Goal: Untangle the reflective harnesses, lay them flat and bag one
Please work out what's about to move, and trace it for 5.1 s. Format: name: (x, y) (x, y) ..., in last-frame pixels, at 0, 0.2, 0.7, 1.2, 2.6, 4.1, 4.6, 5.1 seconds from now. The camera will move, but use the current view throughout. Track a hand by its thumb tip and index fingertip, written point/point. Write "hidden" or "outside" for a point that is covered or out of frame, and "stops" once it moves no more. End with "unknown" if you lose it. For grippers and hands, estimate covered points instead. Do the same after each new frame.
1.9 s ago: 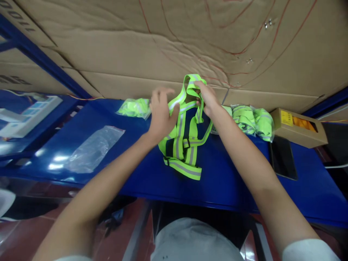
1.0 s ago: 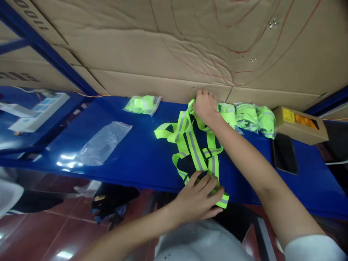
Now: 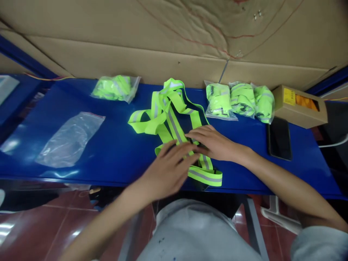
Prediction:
loose neon-green reflective harness: (176, 132) (177, 131) (178, 133) (180, 132) (185, 134) (188, 128) (180, 128) (181, 129)
left hand: (187, 168)/(199, 160) (180, 153)/(182, 152) (176, 160)/(177, 164) (185, 150)/(188, 139) (176, 137)/(177, 138) (183, 114)/(184, 113) (188, 162)/(197, 160) (190, 174)/(186, 165)
right hand: (192, 150)/(184, 139) (195, 148)/(188, 134) (199, 147)/(190, 133) (197, 151)/(187, 135) (203, 129)/(202, 131) (196, 140)/(194, 129) (197, 143)/(194, 140) (205, 139)/(199, 136)

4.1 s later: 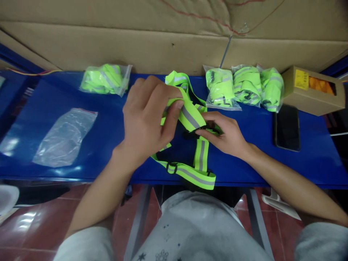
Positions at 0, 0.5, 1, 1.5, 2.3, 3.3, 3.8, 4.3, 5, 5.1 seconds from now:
loose neon-green reflective harness: (186, 120) (177, 120) (179, 121) (182, 114) (188, 106) (187, 105) (188, 105) (185, 110) (188, 118) (189, 126)
left hand: (178, 104)/(180, 102) (188, 158)/(197, 155) (190, 169)/(186, 161) (175, 146)/(176, 134) (183, 121)/(169, 114) (192, 126)/(176, 124) (185, 122)/(174, 119) (178, 125)/(179, 113) (169, 120)/(174, 107) (179, 110)/(180, 93)
right hand: (196, 133)/(193, 121) (197, 136)/(194, 133) (206, 131)/(200, 129) (212, 131)/(205, 129) (215, 120)/(215, 125) (213, 119)/(212, 126) (214, 115)/(217, 130) (213, 123)/(212, 123) (220, 137)/(216, 139) (222, 145)/(214, 146)

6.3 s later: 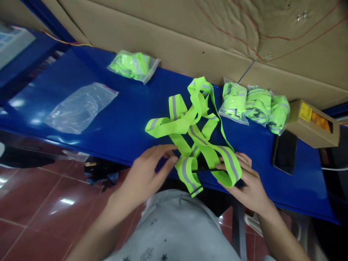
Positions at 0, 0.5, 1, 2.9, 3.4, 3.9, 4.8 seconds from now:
loose neon-green reflective harness: (194, 134) (194, 136) (196, 121) (193, 120) (196, 121) (195, 120) (192, 124)
left hand: (176, 159)/(179, 149) (184, 153)/(189, 155) (150, 89)/(155, 85) (169, 154)/(177, 153) (193, 167)/(194, 166) (187, 165)/(188, 171) (162, 117)/(167, 116)
right hand: (221, 176)/(217, 168) (220, 175)/(214, 176) (226, 165)/(221, 158) (218, 166)/(214, 156) (224, 165)/(213, 157) unknown

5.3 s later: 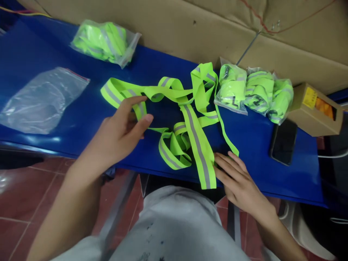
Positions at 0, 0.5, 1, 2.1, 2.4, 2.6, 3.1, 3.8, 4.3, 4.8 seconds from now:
loose neon-green reflective harness: (188, 117) (190, 118) (192, 121) (188, 118) (188, 120) (189, 120) (187, 113) (176, 110) (179, 121) (182, 121)
left hand: (151, 117)/(146, 100) (192, 167)/(197, 164) (191, 161)/(193, 160) (185, 159)/(190, 159) (185, 159)/(190, 159) (186, 158)/(191, 159) (183, 159)/(187, 160) (187, 173)/(192, 165) (187, 171)/(192, 163) (191, 174)/(192, 168)
right hand: (227, 175)/(208, 168) (219, 167)/(220, 157) (242, 169)/(250, 160) (221, 191)/(219, 191) (248, 179)/(238, 177) (198, 137)/(204, 132) (192, 93)/(198, 93) (150, 126)/(159, 128) (157, 99)/(157, 101) (170, 118)/(171, 115)

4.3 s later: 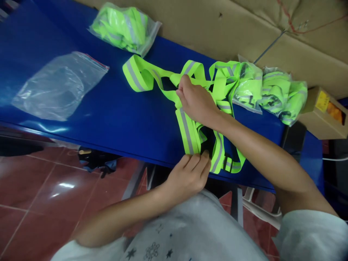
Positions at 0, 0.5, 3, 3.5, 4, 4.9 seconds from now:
loose neon-green reflective harness: (197, 116) (198, 116) (211, 11) (108, 57) (137, 93) (175, 122)
right hand: (176, 92)/(175, 94) (192, 112)/(190, 110) (235, 85)/(187, 84) (206, 110)/(208, 102) (216, 72)/(212, 64) (224, 60)/(212, 36)

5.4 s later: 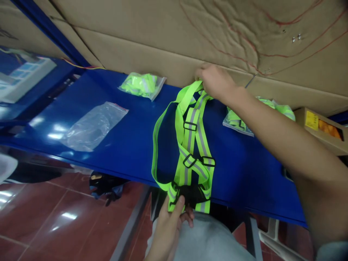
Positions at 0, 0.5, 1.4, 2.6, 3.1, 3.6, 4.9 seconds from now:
left hand: (185, 193)/(183, 195) (188, 197)/(190, 203) (199, 197)/(199, 220) (180, 85)/(179, 84) (167, 66)/(163, 69) (166, 68)/(163, 65) (196, 101)/(200, 93)
right hand: (207, 79)/(199, 77) (205, 103)/(191, 94) (216, 133)/(202, 122) (212, 104)/(205, 102) (212, 109)/(206, 107) (211, 103)/(217, 106) (200, 131)/(199, 116)

